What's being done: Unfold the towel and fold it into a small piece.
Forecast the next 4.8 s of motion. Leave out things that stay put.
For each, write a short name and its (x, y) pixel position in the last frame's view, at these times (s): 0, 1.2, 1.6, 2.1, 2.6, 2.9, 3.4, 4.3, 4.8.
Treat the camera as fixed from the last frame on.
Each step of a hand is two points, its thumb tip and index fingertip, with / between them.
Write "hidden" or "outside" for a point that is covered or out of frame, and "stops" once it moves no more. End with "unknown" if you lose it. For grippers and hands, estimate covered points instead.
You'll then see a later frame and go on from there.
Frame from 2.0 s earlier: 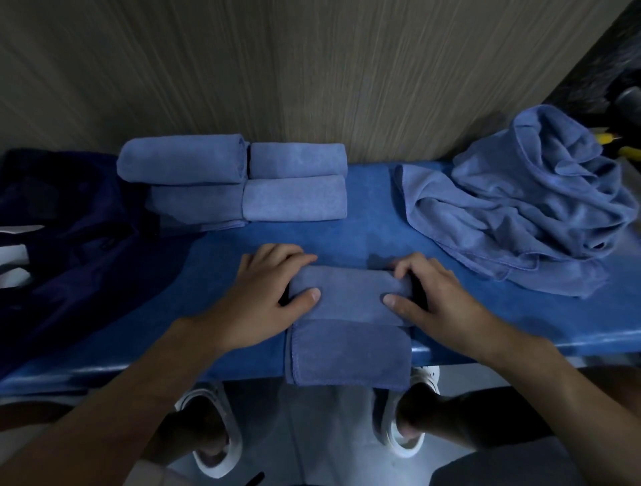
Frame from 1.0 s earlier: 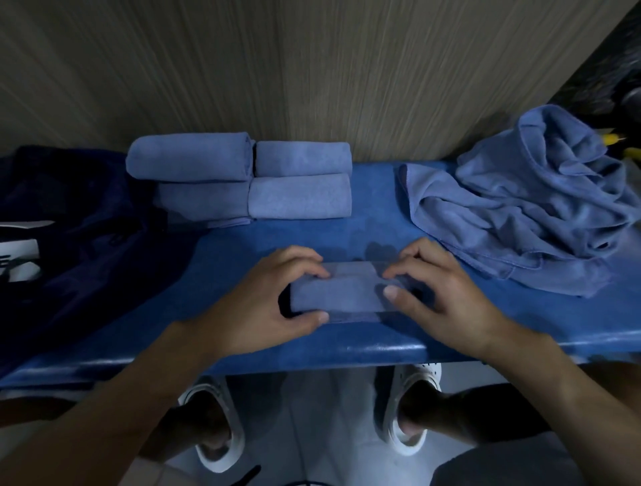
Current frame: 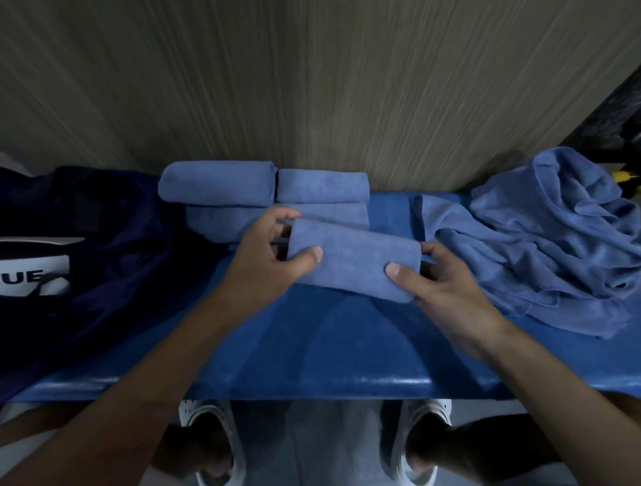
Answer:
blue microfiber towel: (354, 260) (326, 190) (353, 182) (329, 190) stops
blue microfiber towel: (576, 208) (576, 208) (576, 208) (576, 208) (604, 213) (562, 247) (464, 288) (454, 305) (411, 256)
left hand: (317, 248)/(304, 220) (280, 213)/(281, 194) (388, 176)/(373, 166) (547, 170)/(523, 178) (517, 166)/(530, 171) (441, 202)/(469, 213) (389, 270)/(397, 285) (391, 293)/(377, 299) (301, 187)/(316, 200)
right hand: (387, 270)/(395, 252) (358, 182)/(361, 192) (456, 181)/(461, 203) (607, 198)/(632, 182) (550, 252)/(557, 255) (451, 304)/(451, 306) (478, 268)/(475, 283) (507, 229)/(502, 245) (506, 285)/(489, 262)

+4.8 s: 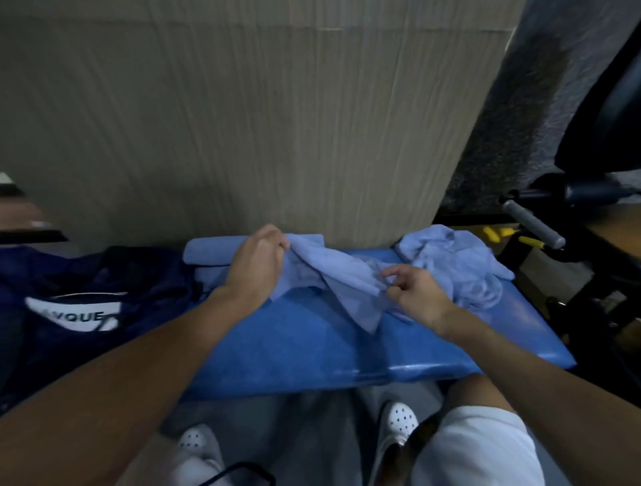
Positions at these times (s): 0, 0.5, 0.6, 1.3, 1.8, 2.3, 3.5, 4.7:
blue microfiber towel: (335, 276) (304, 335) (302, 333) (295, 329) (302, 279) (306, 265) (305, 236) (305, 353)
left hand: (275, 243)/(284, 250) (237, 325)/(237, 331) (246, 320)/(239, 328) (253, 289)/(251, 296) (222, 216)/(227, 209) (211, 196)/(207, 181) (208, 173)/(200, 172) (247, 333)/(245, 338)
right hand: (393, 290)/(383, 278) (348, 341)/(350, 345) (347, 332)/(346, 330) (348, 308)/(337, 301) (385, 233)/(384, 229) (410, 191)/(408, 185) (418, 174)/(421, 180) (359, 333)/(356, 342)

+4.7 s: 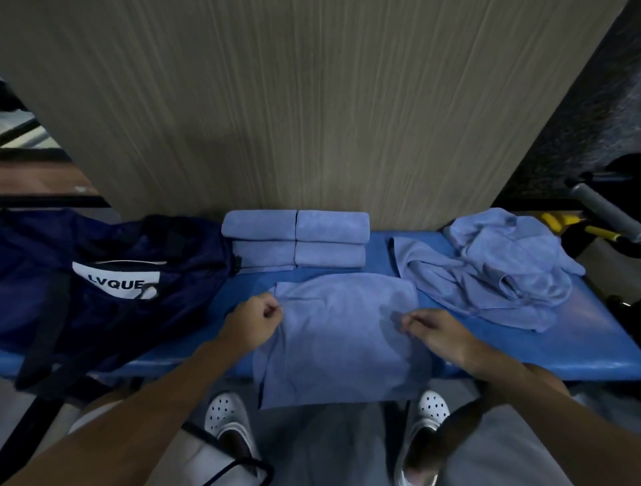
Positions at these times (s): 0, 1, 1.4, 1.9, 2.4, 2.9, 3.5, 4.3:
blue microfiber towel: (343, 339) (342, 333) (344, 334) (342, 334) (341, 333) (347, 325) (389, 235) (395, 240)
left hand: (281, 313)/(279, 318) (280, 302)/(279, 301) (282, 300)/(276, 300) (275, 299)/(270, 300) (275, 295)/(270, 298) (268, 277)/(259, 286) (261, 175)/(271, 170) (249, 166)/(265, 155)
right hand: (403, 322)/(400, 333) (396, 296)/(401, 295) (405, 295)/(409, 277) (396, 285)/(409, 298) (395, 282)/(412, 301) (420, 267)/(420, 279) (555, 160)/(544, 186) (558, 147)/(561, 155)

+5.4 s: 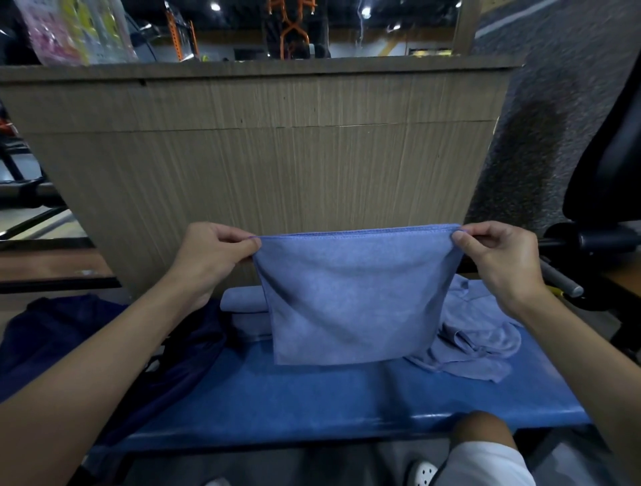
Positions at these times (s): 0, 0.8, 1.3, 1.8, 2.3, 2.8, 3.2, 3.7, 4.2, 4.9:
blue microfiber towel: (356, 295) (354, 304) (336, 289) (324, 384) (326, 390) (327, 376) (324, 380) (324, 378) (324, 378) (340, 407)
left hand: (258, 242)/(262, 240) (253, 262)/(260, 261) (249, 242)/(254, 241) (243, 402)/(244, 399) (247, 378)/(246, 381) (260, 348)/(256, 361) (262, 351)/(260, 354) (300, 389)/(304, 364) (300, 385)/(302, 358) (314, 400)/(328, 376)
right hand: (453, 230)/(457, 232) (455, 232)/(445, 235) (435, 225)/(431, 229) (416, 383)/(412, 388) (406, 366)/(403, 372) (388, 338)/(387, 347) (386, 344)/(385, 350) (343, 379)/(344, 364) (357, 366)/(355, 344) (341, 380)/(337, 367)

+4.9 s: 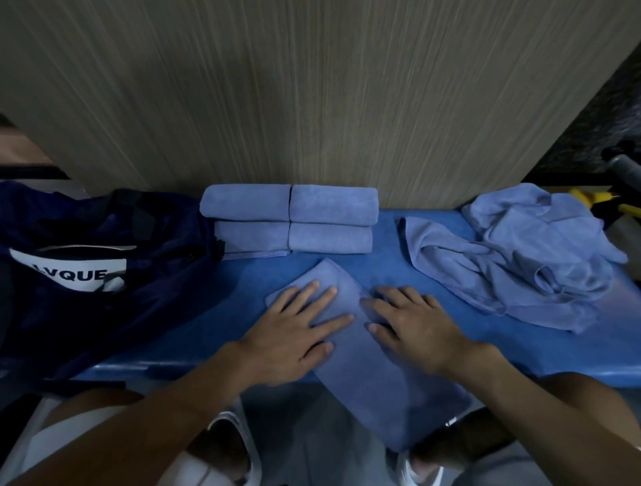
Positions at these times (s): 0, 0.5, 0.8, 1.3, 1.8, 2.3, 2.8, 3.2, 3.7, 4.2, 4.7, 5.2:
blue microfiber towel: (366, 356) (359, 343) (361, 338) (364, 335) (366, 336) (363, 333) (362, 340) (363, 346) (363, 345) (363, 344) (363, 343) (360, 327)
left hand: (330, 341)/(349, 311) (333, 313)/(338, 281) (330, 286)/(311, 264) (333, 282)/(320, 282) (338, 280)/(326, 279) (329, 269)/(318, 270) (323, 280)/(323, 275) (313, 286)/(322, 288) (309, 284)/(320, 291) (334, 304)/(324, 273) (333, 301)/(319, 289) (321, 281)/(322, 273)
right hand: (370, 323)/(361, 300) (349, 294)/(366, 275) (365, 295)/(385, 293) (376, 290)/(380, 289) (384, 279)/(397, 273) (382, 278)/(388, 274) (389, 280)/(388, 275) (399, 290)/(388, 293) (398, 294)/(386, 298) (380, 305)/(387, 281) (382, 303)/(390, 289) (384, 287)/(386, 272)

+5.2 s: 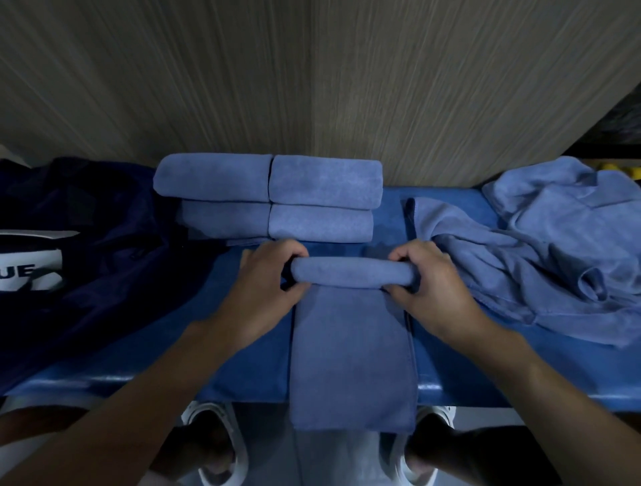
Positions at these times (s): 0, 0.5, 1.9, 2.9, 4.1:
blue microfiber towel: (354, 339) (354, 352) (351, 331) (350, 306) (340, 295)
left hand: (307, 278)/(308, 270) (312, 284)/(320, 291) (311, 302)/(306, 308) (317, 323)/(308, 257) (323, 328)/(318, 265)
right hand: (386, 286)/(389, 269) (389, 296)/(385, 301) (391, 305)/(400, 322) (379, 301)/(377, 273) (379, 302)/(375, 286)

